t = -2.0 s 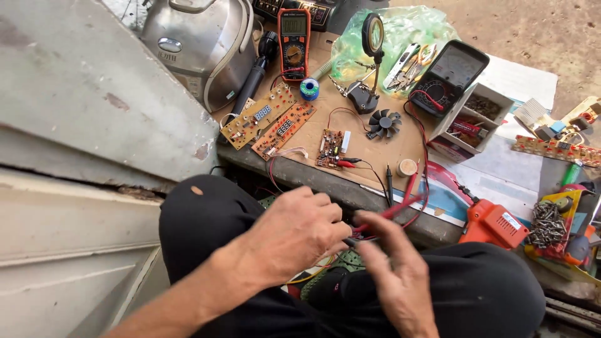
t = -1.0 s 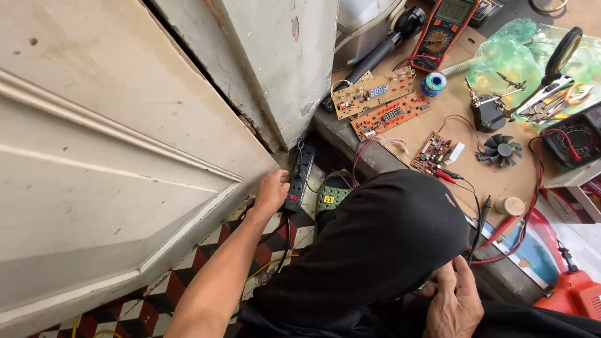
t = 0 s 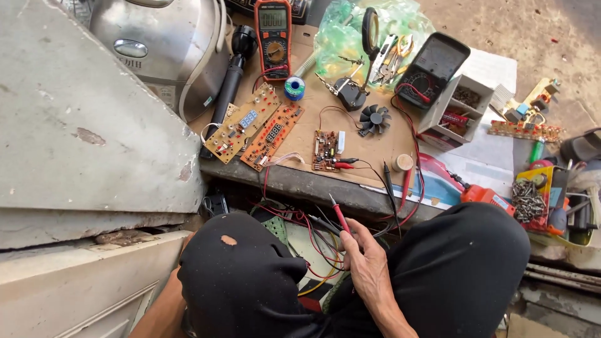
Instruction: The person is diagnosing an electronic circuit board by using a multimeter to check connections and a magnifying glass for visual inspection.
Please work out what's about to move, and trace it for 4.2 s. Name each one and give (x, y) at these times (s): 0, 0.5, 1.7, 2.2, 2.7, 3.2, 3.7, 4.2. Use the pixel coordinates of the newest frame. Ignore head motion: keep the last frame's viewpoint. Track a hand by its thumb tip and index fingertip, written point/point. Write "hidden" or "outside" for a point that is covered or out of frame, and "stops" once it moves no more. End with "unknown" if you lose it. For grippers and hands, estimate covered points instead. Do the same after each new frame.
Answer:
small brown circuit board with heatsink and clip leads: (328, 150) (328, 150) (321, 153) (334, 153) (340, 186) (322, 214) (313, 218) (306, 219)
pair of red and black multimeter probes: (340, 222) (329, 249) hidden hidden hidden hidden hidden hidden
left hand: (209, 257)/(211, 244) (180, 294)/(184, 275) (304, 201)/(296, 197) (306, 199)/(298, 195) (314, 219)/(316, 214) (316, 248)/(317, 240) (306, 250)/(308, 245) (305, 247)/(300, 243)
right hand: (344, 236)/(342, 222) (334, 261)/(332, 247) (335, 161)/(336, 135) (343, 157)/(353, 137) (347, 201)/(373, 182) (334, 233)/(356, 213) (327, 238)/(348, 219) (313, 236)/(342, 216)

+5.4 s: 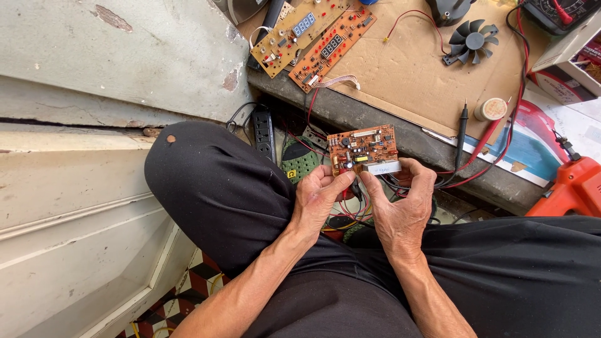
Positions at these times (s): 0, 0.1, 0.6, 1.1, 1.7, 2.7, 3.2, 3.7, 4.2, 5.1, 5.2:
left hand: (351, 176)/(345, 175) (352, 175)/(345, 174) (351, 175)/(345, 172) (351, 174)/(345, 171) (343, 168)/(344, 170) (355, 170)/(354, 160) (339, 168)/(349, 164) (338, 169)/(349, 166) stops
right hand: (361, 172)/(402, 159) (361, 172)/(401, 160) (361, 174)/(402, 162) (361, 174)/(401, 163) (362, 173)/(403, 161) (366, 175)/(409, 162) (373, 170)/(413, 158) (374, 169)/(413, 156) (375, 169)/(411, 154) (372, 184)/(377, 176) (373, 183)/(377, 176)

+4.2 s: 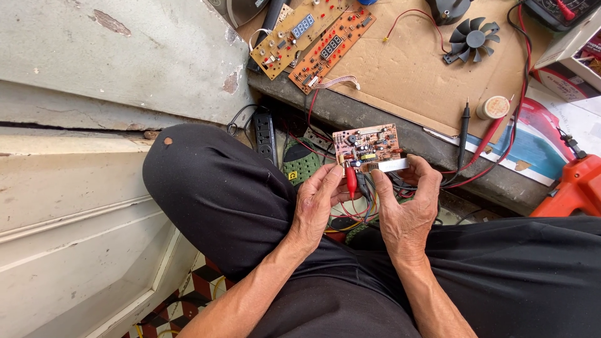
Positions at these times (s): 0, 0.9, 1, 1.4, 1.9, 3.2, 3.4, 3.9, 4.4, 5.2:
small brown circuit board with heatsink and clip leads: (367, 148) (369, 150) (370, 151) (365, 160) (359, 165) (359, 165) (360, 164) (373, 156) (374, 159) (367, 159)
left hand: (337, 170)/(348, 168) (340, 171)/(345, 168) (340, 171)/(344, 168) (347, 176)/(350, 176) (346, 176)/(349, 178) (346, 177)/(350, 179) (346, 177)/(350, 179) (352, 185)/(360, 182) (350, 177)/(355, 168) (365, 172)/(331, 138)
right hand: (375, 170)/(411, 155) (372, 185)/(377, 177) (372, 184)/(377, 177) (389, 174)/(377, 170) (383, 177)/(373, 172) (382, 178)/(373, 172) (383, 178)/(373, 172) (416, 164)/(416, 155) (405, 172)/(409, 154) (376, 183)/(400, 156)

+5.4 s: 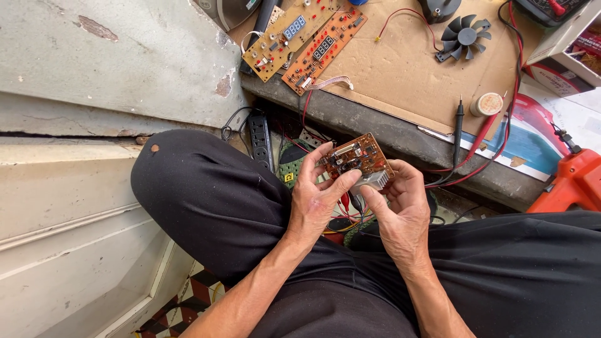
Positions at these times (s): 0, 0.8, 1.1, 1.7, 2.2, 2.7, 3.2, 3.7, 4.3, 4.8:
small brown circuit board with heatsink and clip leads: (358, 162) (353, 163) (353, 165) (359, 160) (363, 158) (362, 159) (358, 169) (367, 164) (395, 156) (393, 154)
left hand: (363, 176)/(334, 146) (354, 172)/(331, 145) (350, 170)/(333, 147) (342, 179)/(349, 176) (339, 183)/(349, 171) (339, 182)/(348, 171) (344, 186)/(351, 172) (359, 189)/(363, 171) (381, 169)/(385, 156) (381, 165)/(382, 155)
right hand: (361, 191)/(387, 161) (347, 192)/(378, 164) (344, 192)/(378, 166) (357, 200)/(356, 183) (346, 197)/(346, 194) (344, 197)/(345, 191) (353, 204)/(378, 183) (387, 187)/(393, 163) (393, 186)/(400, 162) (395, 181)/(399, 160)

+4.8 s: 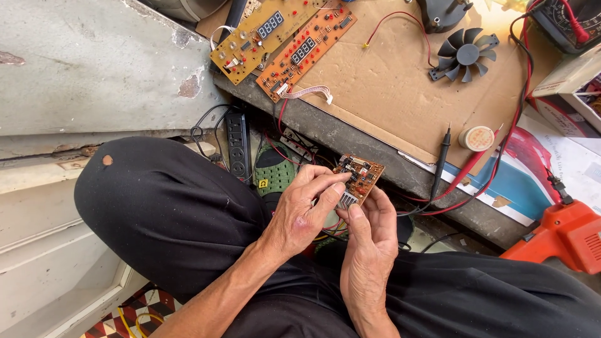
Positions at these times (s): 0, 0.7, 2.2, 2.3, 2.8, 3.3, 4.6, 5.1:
small brown circuit board with heatsink and clip leads: (358, 179) (355, 179) (354, 177) (354, 177) (353, 178) (346, 185) (341, 224) (339, 225)
left hand: (340, 193)/(348, 177) (337, 189)/(345, 177) (338, 195)/(345, 180) (338, 195)/(345, 180) (342, 198)/(344, 181) (315, 183)/(308, 157) (323, 251)/(317, 220) (322, 252)/(317, 223)
right hand: (355, 210)/(367, 183) (354, 207)/(366, 180) (359, 207)/(367, 183) (359, 208)/(367, 183) (362, 208)/(369, 185) (376, 210)/(378, 186) (345, 235)/(364, 205) (342, 236)/(361, 207)

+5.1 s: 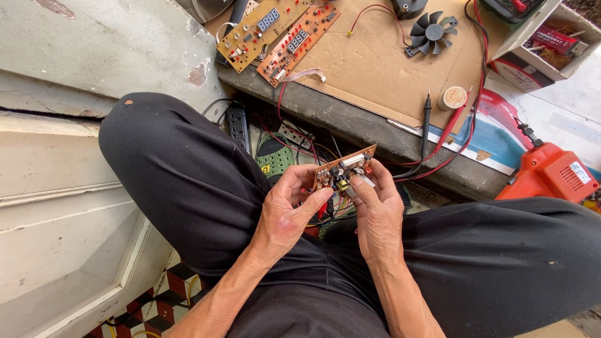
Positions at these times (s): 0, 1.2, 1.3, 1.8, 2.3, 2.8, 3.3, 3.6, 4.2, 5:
small brown circuit board with heatsink and clip leads: (345, 170) (336, 171) (335, 171) stops
left hand: (331, 192)/(325, 171) (324, 183)/(313, 149) (324, 180)/(313, 147) (314, 171)/(311, 147) (312, 172)/(311, 149) (310, 169)/(313, 149) (311, 167)/(315, 152) (310, 167)/(313, 151) (313, 166)/(311, 146) (304, 162)/(308, 154)
right hand: (348, 177)/(362, 157) (366, 171)/(368, 156) (366, 170)/(368, 156) (371, 166)/(363, 155) (369, 168)/(365, 154) (368, 167)/(365, 156) (366, 167)/(364, 160) (364, 167)/(362, 159) (351, 173)/(372, 148) (355, 177)/(370, 149)

